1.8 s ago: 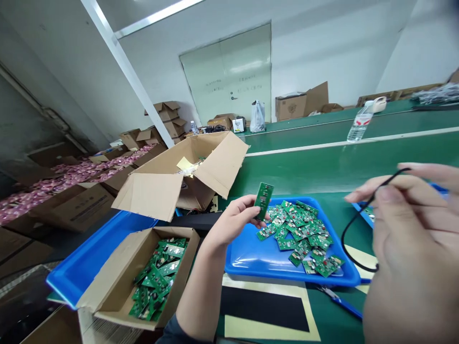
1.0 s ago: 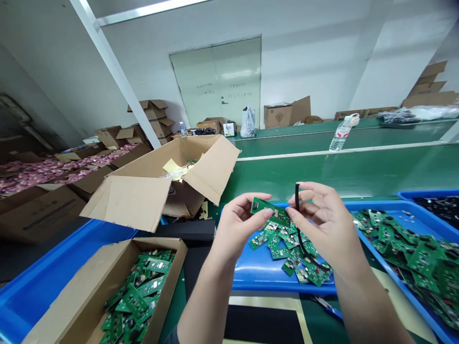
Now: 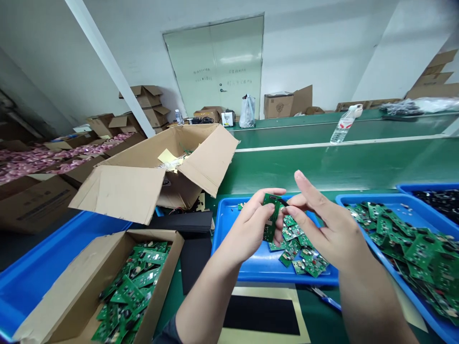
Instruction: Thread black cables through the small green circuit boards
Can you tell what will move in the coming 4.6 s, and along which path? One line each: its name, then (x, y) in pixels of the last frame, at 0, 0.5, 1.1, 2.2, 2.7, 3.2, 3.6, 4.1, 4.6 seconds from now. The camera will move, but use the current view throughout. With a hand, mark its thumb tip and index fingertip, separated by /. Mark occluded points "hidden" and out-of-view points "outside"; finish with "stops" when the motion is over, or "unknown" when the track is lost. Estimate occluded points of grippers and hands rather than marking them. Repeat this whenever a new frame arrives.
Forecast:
small green circuit board: (272, 216) (274, 215) (275, 214) (282, 207) (272, 202) (270, 193) (286, 203) (272, 195) (280, 204)
thin black cable strip: (293, 206) (300, 217) (300, 216) (293, 205) (310, 206) (279, 185) (298, 182) (291, 188) (342, 245)
left hand: (275, 205)/(287, 193) (277, 209)/(285, 214) (278, 207)/(286, 219) (285, 207)/(279, 226) (275, 200)/(284, 213) (270, 201)/(277, 179) (285, 215)/(292, 188) (279, 204)/(280, 187) (274, 208)/(290, 193)
right hand: (293, 210)/(293, 174) (290, 214)/(283, 179) (289, 213)/(278, 178) (303, 197)/(289, 185) (328, 198)/(327, 181) unknown

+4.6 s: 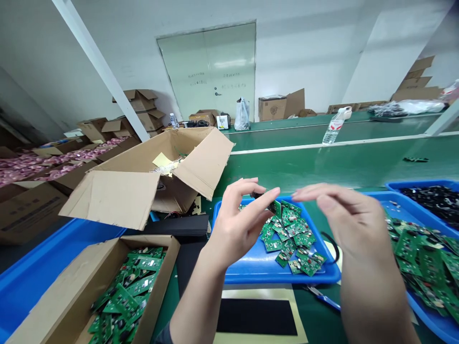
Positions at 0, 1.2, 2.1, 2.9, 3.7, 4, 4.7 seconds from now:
small green circuit board: (273, 205) (277, 209) (275, 207) (278, 222) (278, 219) (274, 222) (277, 225)
thin black cable strip: (331, 243) (343, 291) (318, 248) (276, 202) (276, 200) hidden hidden
left hand: (267, 210)/(282, 194) (277, 219)/(286, 194) (285, 222)/(286, 188) (279, 208)/(280, 200) (277, 207)/(276, 194) (278, 202)/(266, 192) (277, 216)/(276, 186)
right hand: (310, 197)/(297, 201) (278, 221)/(290, 240) (295, 201)/(299, 171) (285, 207)/(285, 213) (287, 201)/(284, 189) (290, 203)/(280, 202) (290, 198)/(277, 184)

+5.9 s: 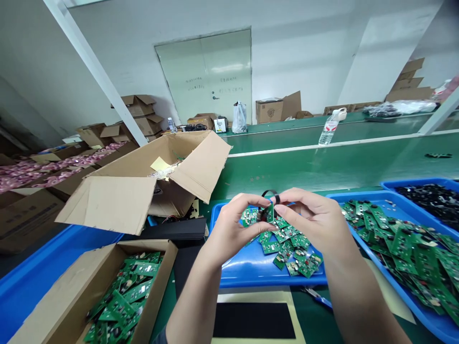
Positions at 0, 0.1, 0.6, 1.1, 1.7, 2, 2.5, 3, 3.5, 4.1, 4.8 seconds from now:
small green circuit board: (270, 212) (269, 213) (254, 201) (244, 196) (267, 210) (267, 209) (267, 209) (267, 208) (270, 211) (254, 212) hidden
thin black cable strip: (271, 192) (275, 183) (273, 218) (277, 246) (324, 266) (324, 270) (297, 249) (287, 247) (303, 254) (285, 241) (330, 273)
left hand: (278, 228)/(271, 207) (277, 225)/(272, 206) (257, 205)/(258, 199) (254, 204)/(254, 200) (269, 213)/(268, 205) (269, 213)/(268, 206) (272, 222)/(273, 202) (268, 213)/(277, 197) (270, 214)/(282, 207) (260, 200)/(257, 192) (284, 219)/(282, 205)
right hand: (275, 209)/(272, 208) (276, 209)/(274, 210) (284, 227)/(274, 240) (291, 217)/(281, 217) (269, 217)/(285, 233) (268, 218)/(286, 231) (269, 212)/(277, 223) (271, 212)/(276, 222) (277, 211)/(284, 222) (261, 225)/(273, 214) (301, 239)/(314, 234)

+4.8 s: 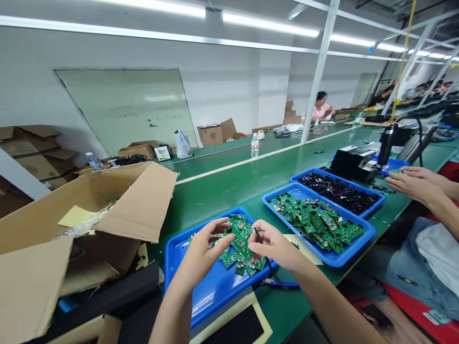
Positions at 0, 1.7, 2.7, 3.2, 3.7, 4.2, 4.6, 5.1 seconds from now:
thin black cable strip: (268, 262) hidden hidden hidden (225, 238) (228, 229) (229, 228) (220, 233)
small green circuit board: hidden hidden (208, 241) (216, 228) (202, 223) (200, 228) (213, 228) (208, 240)
left hand: (230, 233)/(228, 221) (205, 254)/(204, 251) (213, 249)/(208, 249) (218, 230)/(214, 230) (204, 228)/(200, 216) (199, 232)/(202, 229) (197, 251)/(221, 238) (222, 235)/(222, 220)
right hand: (245, 244)/(254, 236) (293, 200)/(295, 197) unknown

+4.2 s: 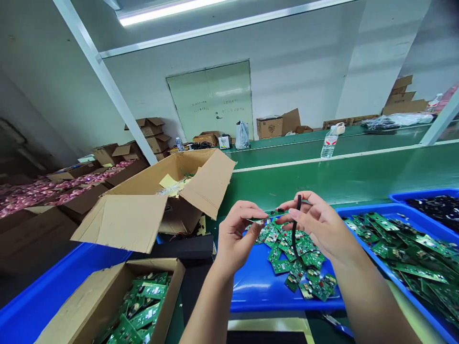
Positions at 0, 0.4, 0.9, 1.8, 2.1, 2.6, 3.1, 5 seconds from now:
thin black cable strip: (295, 229) (296, 229) (284, 230) (289, 207) (299, 234) (267, 259) (281, 230) hidden
small green circuit board: (264, 218) (276, 222) (268, 232) (238, 210) (253, 215) (263, 218) (261, 214) (263, 222)
left hand: (264, 222)/(268, 220) (256, 239)/(288, 237) (288, 234)/(285, 216) (240, 200)/(232, 180) (264, 213)/(270, 207) (280, 227)/(279, 238) (273, 220)/(285, 216) (273, 220)/(269, 202)
right hand: (288, 207)/(294, 203) (286, 207)/(296, 200) (272, 217)/(281, 208) (319, 198)/(310, 202) (304, 207)/(298, 212) (284, 211)/(275, 195) (282, 212)/(279, 215) unknown

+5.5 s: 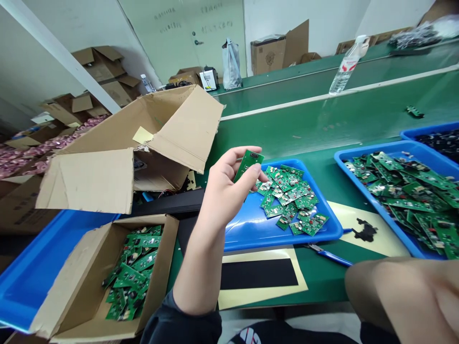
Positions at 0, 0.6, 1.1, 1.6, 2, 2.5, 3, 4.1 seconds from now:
thin black cable strip: hidden (293, 170) (270, 165) (270, 165) (269, 162) (282, 160) (284, 145) (267, 172)
small green circuit board: (248, 169) (257, 173) (260, 174) (262, 174) (266, 171) (263, 168) (264, 176) (260, 161)
left hand: (263, 167)/(264, 152) (264, 172)/(271, 153) (266, 172)/(275, 156) (267, 168)/(278, 161) (268, 164)/(277, 162) (266, 167)/(274, 156) (272, 178)/(285, 159) (262, 167)/(266, 142)

